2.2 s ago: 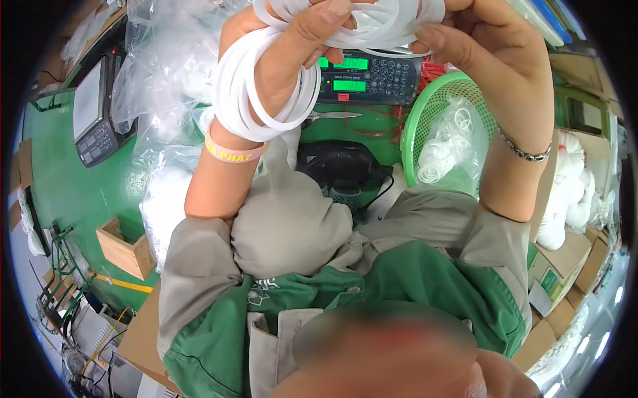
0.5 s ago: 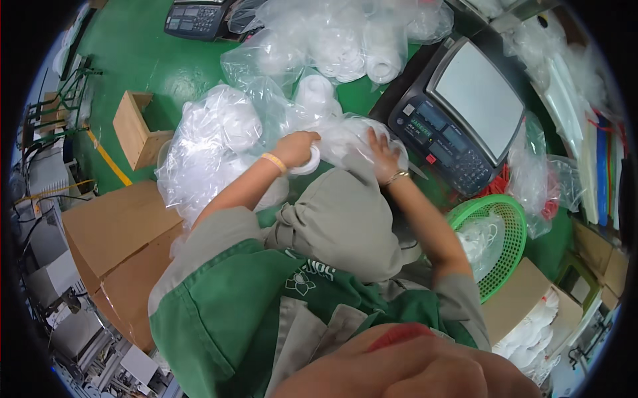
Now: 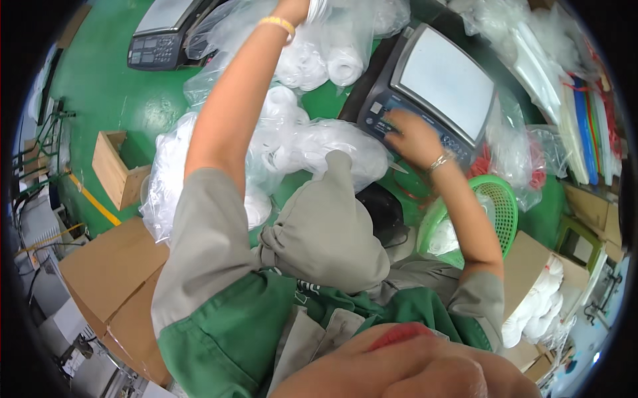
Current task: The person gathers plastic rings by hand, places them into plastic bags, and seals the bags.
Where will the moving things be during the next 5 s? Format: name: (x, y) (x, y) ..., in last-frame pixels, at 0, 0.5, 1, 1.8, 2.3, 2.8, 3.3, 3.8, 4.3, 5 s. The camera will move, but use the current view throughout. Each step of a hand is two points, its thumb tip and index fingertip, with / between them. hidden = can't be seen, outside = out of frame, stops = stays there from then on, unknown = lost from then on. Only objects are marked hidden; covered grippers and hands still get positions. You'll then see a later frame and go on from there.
bunch of white plastic rings: (317, 10) (375, 18) (474, 55) (489, 79) (463, 59) (442, 98) (458, 166) (447, 164) (430, 162) (470, 99)
clear bag of white rings: (346, 48) (446, 55) (480, 94) (488, 105) (491, 101) (508, 118) (508, 118) (508, 118) (508, 118) (483, 110)
coil of white plastic rings: hidden hidden hidden hidden hidden (525, 134) (519, 163) (515, 153) (499, 150) hidden
right hand: (391, 134)/(388, 114) (479, 26)/(473, 30) (507, 102)/(507, 97) (474, 63)/(477, 56) (496, 49)/(499, 39) (542, 136)/(529, 121) (556, 198)/(532, 177) (537, 186)/(527, 175) (565, 174)/(561, 164) (508, 88)/(506, 84)

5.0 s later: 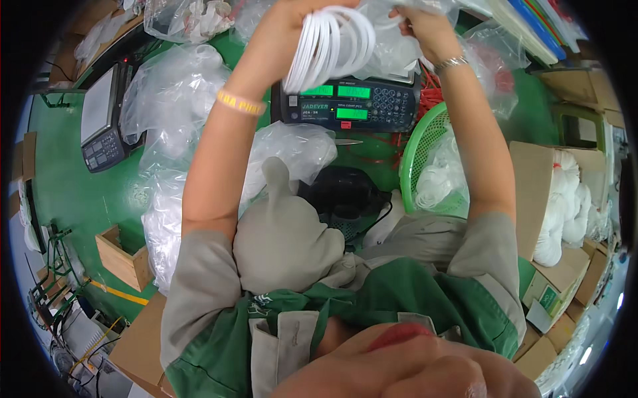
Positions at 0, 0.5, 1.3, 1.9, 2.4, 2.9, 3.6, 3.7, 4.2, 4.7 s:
bunch of white plastic rings: (327, 48) (289, 97) (332, 201) (303, 178) (303, 176) (241, 144) (150, 102) (135, 97) (166, 75) (232, 41)
clear bag of white rings: (391, 45) (371, 38) (358, 52) (358, 52) (367, 42) (229, 115) (228, 149) (227, 143) stops
clear bag of white rings: (189, 95) (189, 95) (189, 95) (189, 95) (189, 95) (193, 96) (195, 98) (181, 95) (289, 10) (364, 27)
left hand: (344, 20)/(356, 2) (290, 63)/(313, 69) (347, 189)/(352, 189) (301, 167)/(309, 149) (301, 167)/(306, 157) (290, 160)/(294, 154) (145, 85)/(148, 79) (137, 63)/(143, 51) unknown
right hand: (399, 7)/(396, 5) (408, 32)/(397, 20) (365, 201)/(369, 203) (365, 200)/(365, 188) (413, 62)/(426, 32) (273, 88)/(273, 90) (261, 181)/(254, 177) (256, 149)/(252, 134) outside (410, 33)/(415, 30)

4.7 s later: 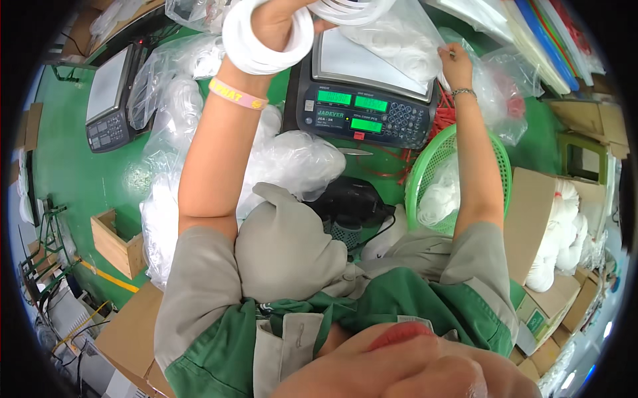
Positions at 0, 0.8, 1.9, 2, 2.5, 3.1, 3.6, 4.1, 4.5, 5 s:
bunch of white plastic rings: (267, 35) (313, 10) (316, 39) (309, 39) (304, 44) (260, 68) (322, 103) (293, 98) (286, 90) (273, 80)
clear bag of white rings: (397, 42) (387, 43) (392, 59) (389, 57) (403, 44) (385, 54) (385, 54) (385, 54) (385, 54) (424, 50)
coil of white plastic rings: hidden hidden hidden hidden hidden (469, 43) (389, 84) (388, 71) (383, 62) (357, 42)
left hand: outside outside (351, 4)/(358, 4) (347, 2)/outside (350, 0)/(357, 0) (310, 6)/outside (364, 45)/(365, 12) (370, 37)/(361, 33) (319, 42)/(333, 38) (307, 15)/(327, 15)
right hand: (435, 51)/(440, 49) outside (383, 24)/(389, 21) (382, 24)/(388, 20) (399, 10)/(402, 5) (483, 41)/(466, 40) (406, 113)/(395, 76) (431, 69)/(417, 75) (501, 56)/(479, 52) (446, 38)/(451, 32)

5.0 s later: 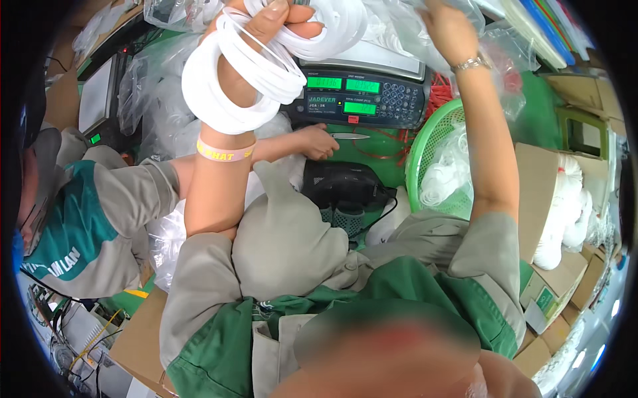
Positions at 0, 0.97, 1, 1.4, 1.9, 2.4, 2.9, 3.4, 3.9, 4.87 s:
bunch of white plastic rings: (241, 75) (255, 99) (253, 100) (255, 90) (257, 83) (280, 76) (258, 73) (275, 81) (343, 87) (222, 130)
clear bag of white rings: (404, 25) hidden hidden hidden hidden (407, 44) (407, 44) (393, 23) (325, 27) (178, 151)
coil of white plastic rings: (324, 22) (356, 55) (356, 54) (356, 49) (353, 42) (355, 34) (309, 9) hidden hidden hidden
left hand: (266, 3)/outside (322, 14)/(335, 22) (320, 12)/(334, 22) (312, 6)/(326, 20) (308, 18)/(311, 8) (327, 30)/(342, 27) (284, 11)/(300, 11) (326, 25)/(330, 29) (357, 66)/(349, 25) (207, 115)/(213, 107)
right hand: (425, 10)/(430, 4) (406, 38)/(391, 38) (408, 35)/(393, 38) (411, 18)/(396, 26) (404, 14)/(396, 22) (403, 20)/(394, 28) (508, 55)/(498, 52) (429, 19)/(434, 21) (487, 33)/(493, 4) (317, 113)/(299, 103)

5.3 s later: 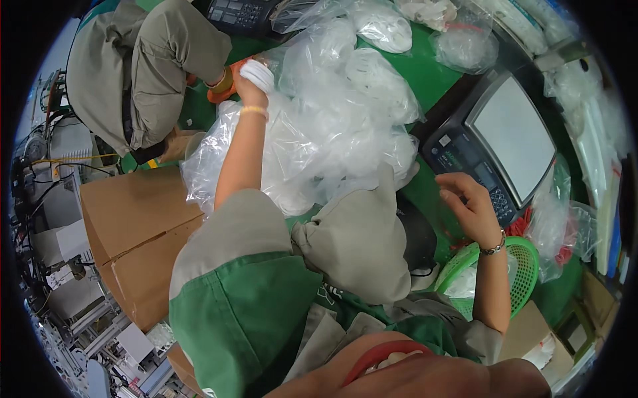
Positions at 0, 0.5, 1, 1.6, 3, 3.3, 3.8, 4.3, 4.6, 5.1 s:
bunch of white plastic rings: (257, 76) hidden hidden (529, 184) (548, 179) (554, 178) (558, 119) (527, 178) (523, 173) (502, 125)
clear bag of white rings: (317, 52) (311, 27) (462, 84) (541, 152) (540, 151) (543, 129) (545, 159) (549, 170) (552, 179) (556, 195)
coil of white plastic rings: hidden hidden hidden hidden hidden hidden (609, 170) (566, 210) (552, 201) hidden
left hand: (246, 69)/(252, 64) outside unknown
right hand: (444, 195)/(441, 181) (453, 189)/(449, 174) (489, 152)/(504, 129) (565, 213)/(565, 206) (530, 144)/(538, 131) (550, 159)/(556, 150) (606, 181)/(610, 168) (577, 218)/(581, 202) (567, 222)/(570, 209) (588, 215)/(605, 200)

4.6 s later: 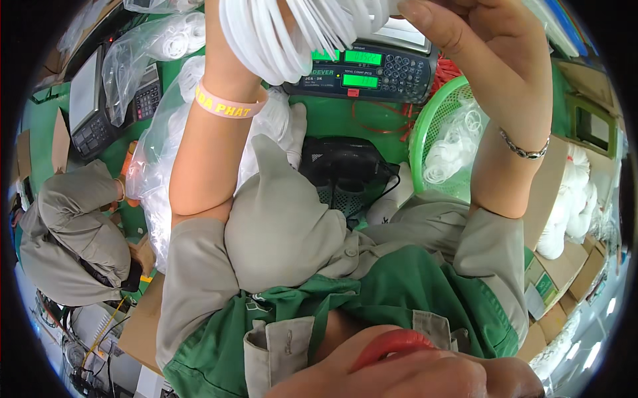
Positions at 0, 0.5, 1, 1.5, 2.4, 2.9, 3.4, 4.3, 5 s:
bunch of white plastic rings: (284, 35) (249, 21) (358, 50) outside (118, 102) hidden hidden (277, 10) (376, 65)
clear bag of white rings: outside outside outside outside (201, 19) stops
clear bag of white rings: (171, 40) (171, 40) (171, 40) (171, 40) (125, 71) (54, 143) (128, 54) outside outside
left hand: outside outside (356, 29)/outside outside (107, 82)/(93, 88) unknown
right hand: (417, 8)/outside outside (378, 43)/(355, 18) (354, 59)/(325, 35) (337, 63)/(324, 45) (339, 61)/(325, 43) (346, 48)/(364, 24) (419, 55)/(419, 31) outside

